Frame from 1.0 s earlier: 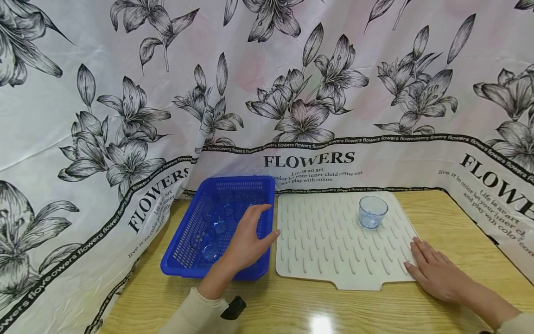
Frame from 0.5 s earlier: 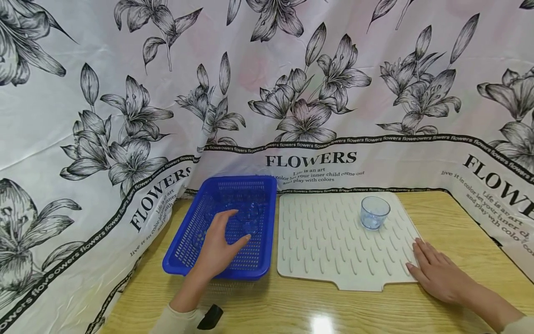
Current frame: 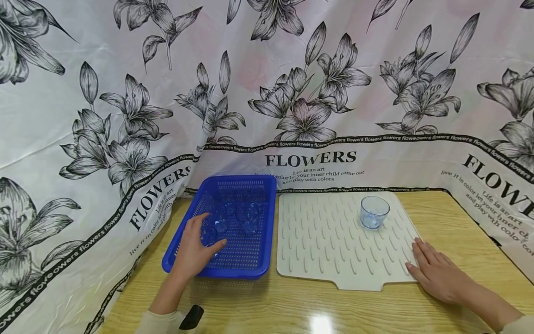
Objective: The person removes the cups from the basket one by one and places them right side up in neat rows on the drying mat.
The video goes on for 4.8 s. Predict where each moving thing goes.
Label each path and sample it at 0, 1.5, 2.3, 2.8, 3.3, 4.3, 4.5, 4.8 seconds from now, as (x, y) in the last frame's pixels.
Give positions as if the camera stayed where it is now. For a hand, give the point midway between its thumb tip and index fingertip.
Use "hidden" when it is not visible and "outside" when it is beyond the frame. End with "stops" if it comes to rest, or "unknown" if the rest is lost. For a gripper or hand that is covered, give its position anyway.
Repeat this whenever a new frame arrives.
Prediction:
clear blue glass cup: (209, 241) (208, 245) (208, 244) (208, 240) (206, 235) (208, 224) stops
left hand: (222, 225) (208, 234) (211, 237) (214, 233) (213, 230) (214, 218) (216, 218) (219, 216)

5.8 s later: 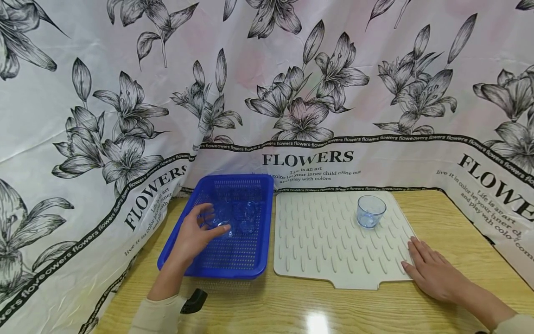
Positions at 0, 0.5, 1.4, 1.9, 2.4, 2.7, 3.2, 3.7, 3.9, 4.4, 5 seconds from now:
clear blue glass cup: (218, 218) (225, 215) (237, 212) (245, 211) (254, 211) (260, 211) (270, 210) (280, 210) (282, 210) (290, 213) (300, 214)
left hand: (225, 213) (231, 209) (245, 205) (250, 204) (259, 205) (266, 205) (275, 205) (284, 205) (286, 205) (295, 208) (304, 209)

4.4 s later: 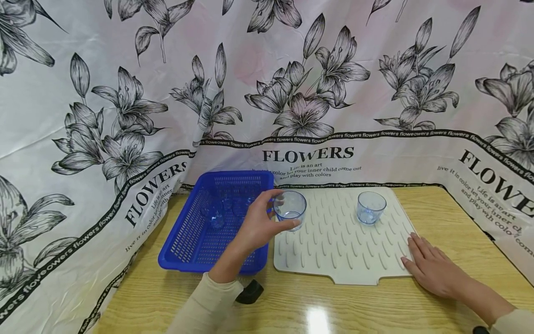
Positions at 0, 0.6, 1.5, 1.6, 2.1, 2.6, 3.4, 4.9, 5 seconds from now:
clear blue glass cup: (290, 210) (300, 211) (316, 214) (318, 215) (327, 218) (335, 220) (348, 223) (374, 234) (376, 234)
left hand: (294, 204) (304, 206) (320, 209) (322, 209) (330, 212) (339, 214) (353, 218) (379, 228) (380, 229)

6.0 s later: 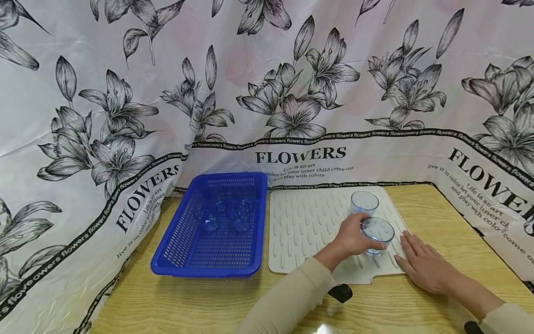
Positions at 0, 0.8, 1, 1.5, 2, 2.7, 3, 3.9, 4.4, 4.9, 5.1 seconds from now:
left hand: (381, 230) (381, 229) (379, 227) (368, 223) (353, 222) (331, 223) (315, 220) (247, 198) (216, 190) (210, 194) (210, 197)

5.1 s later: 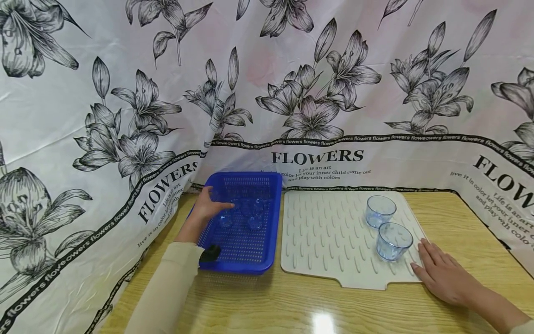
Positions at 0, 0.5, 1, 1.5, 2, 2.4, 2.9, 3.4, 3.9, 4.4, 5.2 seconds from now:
clear blue glass cup: (224, 215) (224, 215) (222, 212) (222, 213) (221, 212) (218, 207) (217, 201) (217, 198) (221, 197) (227, 195) (244, 191)
left hand: (226, 194) (224, 201) (226, 206) (226, 208) (225, 206) (224, 201) (221, 195) (222, 193) (227, 190) (235, 188) (252, 184)

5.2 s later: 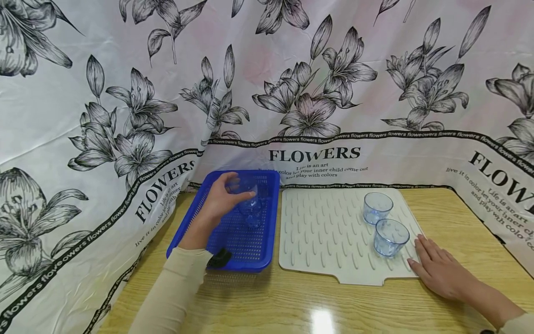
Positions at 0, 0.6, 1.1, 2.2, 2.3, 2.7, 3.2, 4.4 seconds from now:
clear blue glass cup: (242, 189) (258, 187) (272, 186) (306, 190) (310, 191) (318, 196) (324, 201) (340, 208)
left hand: (250, 182) (265, 179) (279, 178) (310, 183) (314, 184) (322, 188) (329, 193) (344, 201)

